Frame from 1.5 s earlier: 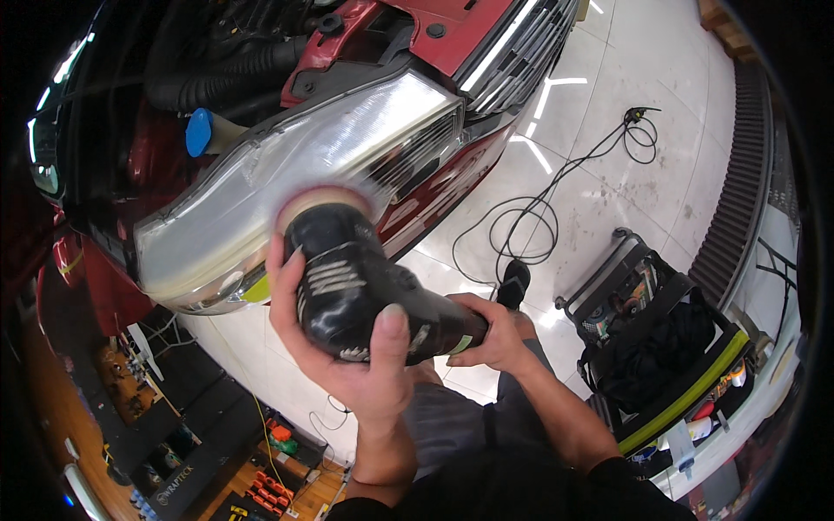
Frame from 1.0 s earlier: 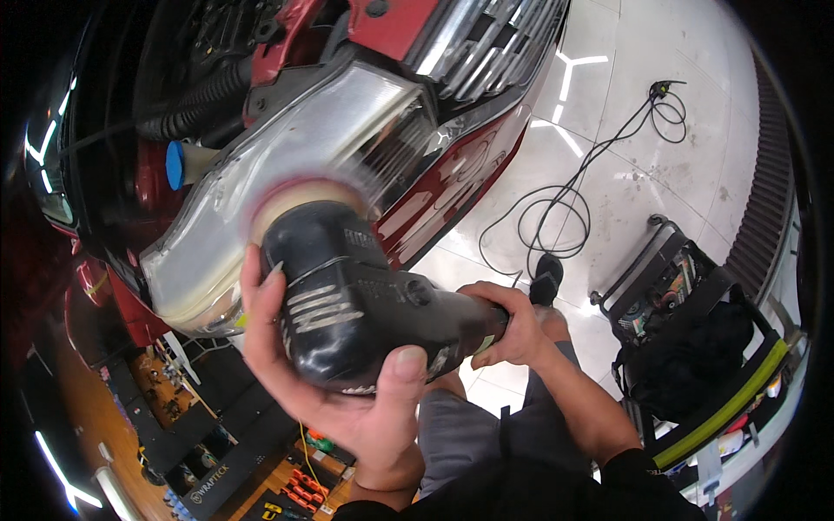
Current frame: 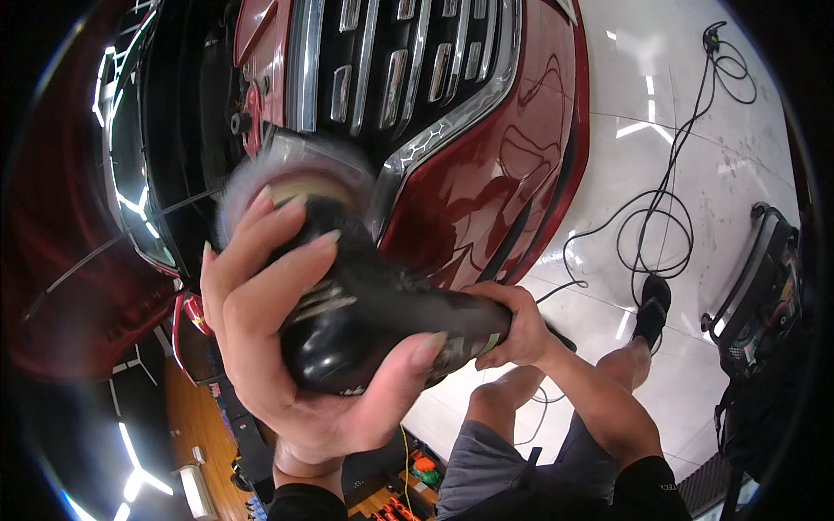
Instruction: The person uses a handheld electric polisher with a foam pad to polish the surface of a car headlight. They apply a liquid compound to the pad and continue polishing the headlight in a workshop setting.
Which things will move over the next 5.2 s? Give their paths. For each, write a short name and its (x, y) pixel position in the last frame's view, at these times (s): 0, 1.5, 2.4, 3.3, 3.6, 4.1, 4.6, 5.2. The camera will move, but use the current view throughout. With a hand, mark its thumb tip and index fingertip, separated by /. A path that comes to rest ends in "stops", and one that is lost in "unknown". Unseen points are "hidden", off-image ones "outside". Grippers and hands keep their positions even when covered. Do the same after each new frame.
black electric polisher with pad: (365, 310) (327, 221) (328, 406) (335, 307) (311, 330) (281, 414) (336, 433) (359, 392)
left hand: (430, 347)/(308, 246) (318, 338)/(297, 298) (258, 409)/(245, 392) (251, 424)/(239, 408) (241, 417)/(235, 400) (227, 414)/(237, 398) (254, 426)/(241, 402) (318, 464)/(325, 431)
right hand: (468, 372)/(459, 300) (531, 356)/(519, 306) (408, 455)/(451, 407) (436, 486)/(490, 434) (382, 500)/(450, 443) (343, 484)/(365, 439) (391, 485)/(441, 442) (399, 470)/(433, 443)

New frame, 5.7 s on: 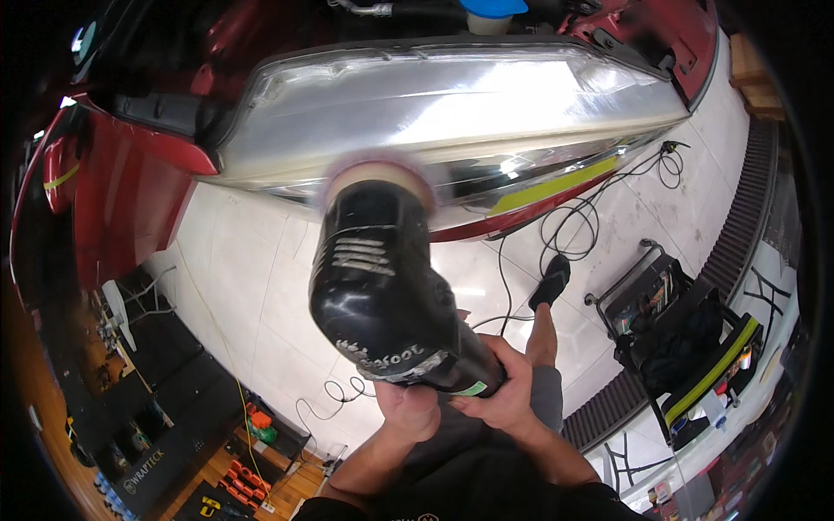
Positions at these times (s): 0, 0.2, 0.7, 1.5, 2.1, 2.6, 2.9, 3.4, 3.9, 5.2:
black electric polisher with pad: (384, 297) (376, 295) (328, 308) (594, 304) (647, 388) (614, 469) (618, 464) (616, 460) (603, 482) (536, 516)
squeeze bottle of light blue compound: (713, 409) (713, 409) (713, 409) (713, 409) (713, 409) (713, 409) (740, 416) hidden (750, 458) (690, 477)
left hand: (413, 396)/(416, 303) (431, 402)/(403, 301) (323, 329)/(241, 280) (617, 276)/(561, 199) (695, 294)/(733, 269) (639, 422)/(674, 414) (650, 414)/(673, 408) (645, 418)/(666, 417) (658, 431)/(653, 454) (650, 488)/(646, 486)
right hand: (447, 403)/(466, 341) (441, 403)/(460, 342) (393, 393)/(422, 343) (557, 389)/(573, 357) (740, 446)/(759, 413) (706, 413)/(708, 401) (689, 402)/(695, 395) unknown

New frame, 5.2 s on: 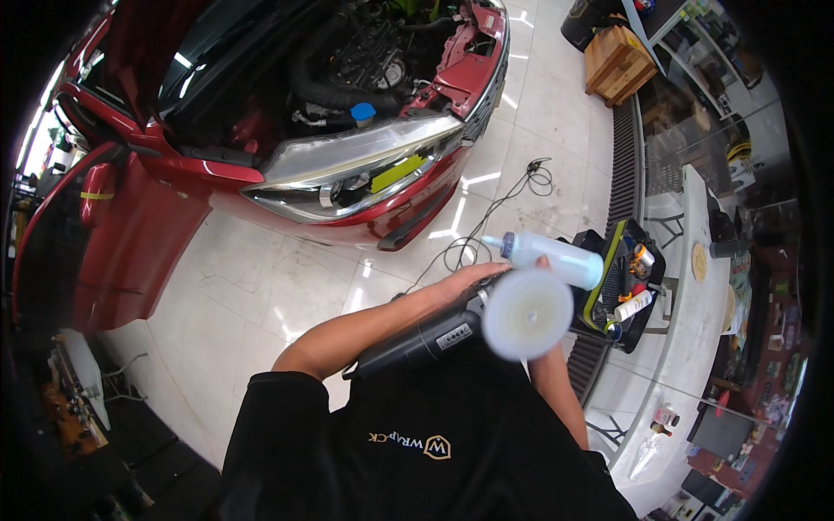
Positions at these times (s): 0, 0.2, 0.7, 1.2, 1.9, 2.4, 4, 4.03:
black electric polisher with pad: (456, 331) (458, 332) (450, 330) (450, 330) (432, 304) (431, 294) (425, 314) (424, 313)
squeeze bottle of light blue compound: (553, 259) (546, 263) (547, 254) (535, 252) (588, 224) hidden (573, 214) (578, 215)
left hand: (506, 261)/(521, 279) (498, 249)/(517, 275) (487, 247)/(505, 269) (483, 253)/(496, 264) (456, 227)/(483, 248) (442, 224)/(476, 242) (445, 251)/(476, 266) (444, 251)/(475, 266)
right hand: (550, 272)/(530, 267) (540, 280)/(522, 271) (545, 254)/(530, 243) (537, 266)/(526, 252) (586, 239)/(599, 191) (737, 411)/(782, 296) (572, 214)/(558, 187) (579, 216)/(563, 188)

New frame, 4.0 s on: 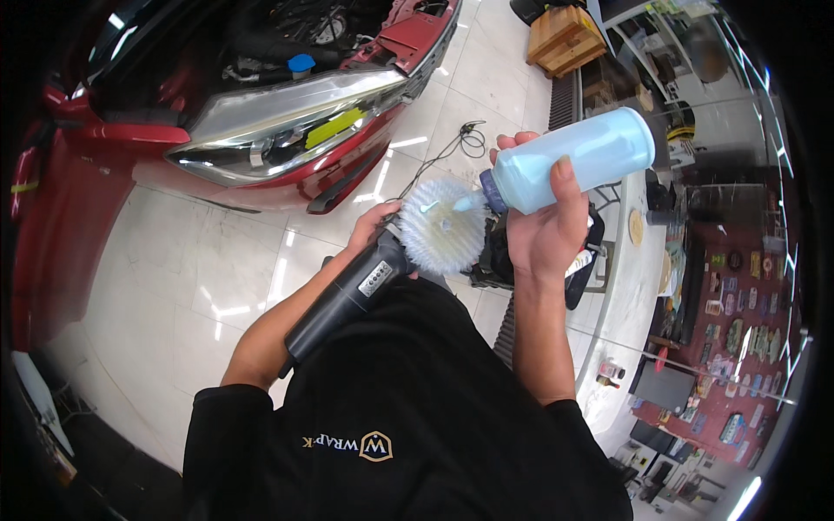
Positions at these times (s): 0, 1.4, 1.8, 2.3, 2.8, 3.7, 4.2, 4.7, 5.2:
black electric polisher with pad: (374, 271) (378, 282) (379, 224) (248, 238) (231, 217) (232, 215) (231, 213) (225, 205) (270, 185)
squeeze bottle of light blue compound: (571, 160) (562, 246) stops
left hand: (393, 202)/(427, 218) (359, 237)/(399, 235) (320, 182)/(348, 169) (198, 249)/(210, 222) (204, 204)/(188, 208) (244, 241)/(187, 189) (226, 197)/(189, 195) (218, 191)/(181, 193) (280, 163)/(240, 144)
right hand: (566, 162)/(540, 135) (567, 248)/(552, 242) (545, 262)/(534, 262) (318, 262)/(305, 218) (296, 250)/(288, 220) (301, 247)/(293, 225) (304, 250)/(294, 222) (299, 242)/(288, 214) (345, 240)/(322, 227)

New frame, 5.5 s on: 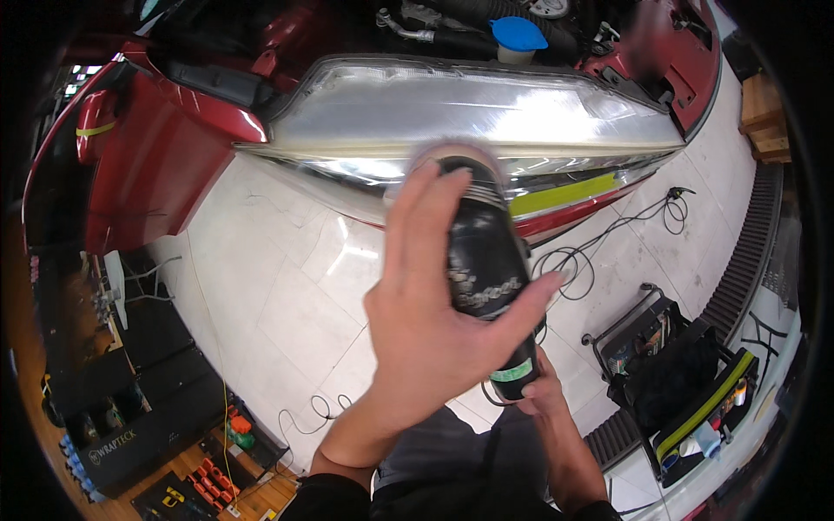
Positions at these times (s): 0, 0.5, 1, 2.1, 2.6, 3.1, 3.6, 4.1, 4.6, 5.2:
black electric polisher with pad: (485, 267) (536, 244) (400, 253) (483, 236) (378, 242) (317, 243) (405, 256) (504, 269) (454, 264) (362, 258)
left hand: (531, 280)/(462, 176) (561, 273)/(516, 184) (390, 243)/(357, 171) (501, 237)/(455, 155) (352, 220)/(322, 158) (258, 199)/(267, 158) (416, 241)/(371, 165) (525, 268)/(485, 178) (484, 272)/(431, 176) (337, 225)/(321, 164)
right hand: (520, 392)/(499, 335) (529, 390)/(504, 345) (439, 404)/(437, 355) (483, 408)/(473, 361) (412, 404)/(421, 357) (376, 399)/(399, 349) (452, 409)/(451, 359) (483, 405)/(472, 364) (464, 411)/(456, 361) (418, 408)/(428, 355)

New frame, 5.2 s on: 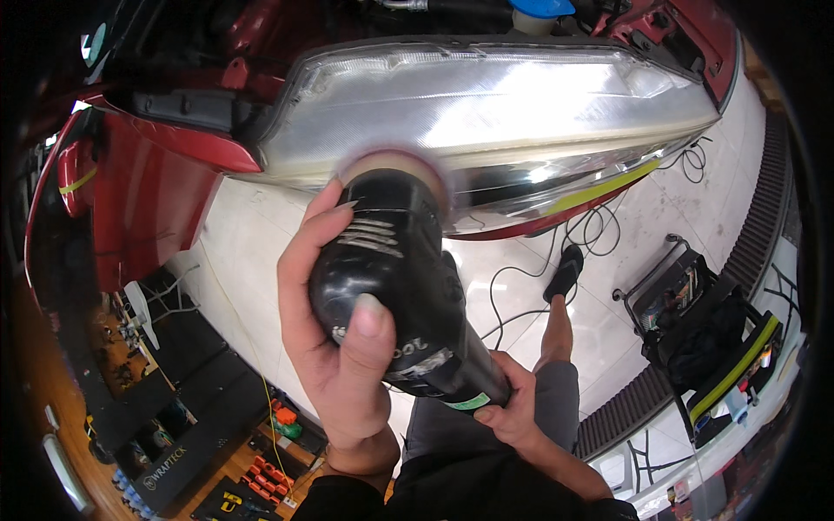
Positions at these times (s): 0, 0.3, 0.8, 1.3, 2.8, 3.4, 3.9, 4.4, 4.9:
black electric polisher with pad: (397, 287) (349, 297) (392, 298) (414, 302) (489, 282) (502, 284) (555, 264) (602, 248) (643, 218)
left hand: (379, 310)/(333, 203) (263, 302)/(264, 215) (334, 319)/(306, 223) (387, 326)/(334, 226) (547, 313)/(479, 214) (594, 307)/(480, 203) (677, 281)/(570, 187) (712, 262)/(645, 176) (729, 239)/(700, 162)
right hand: (471, 417)/(472, 355) (443, 417)/(456, 355) (477, 417)/(485, 349) (496, 412)/(502, 347) (533, 398)/(521, 348) (550, 392)/(545, 335) (586, 374)/(570, 320) (615, 354)/(586, 307) (650, 323)/(601, 287)

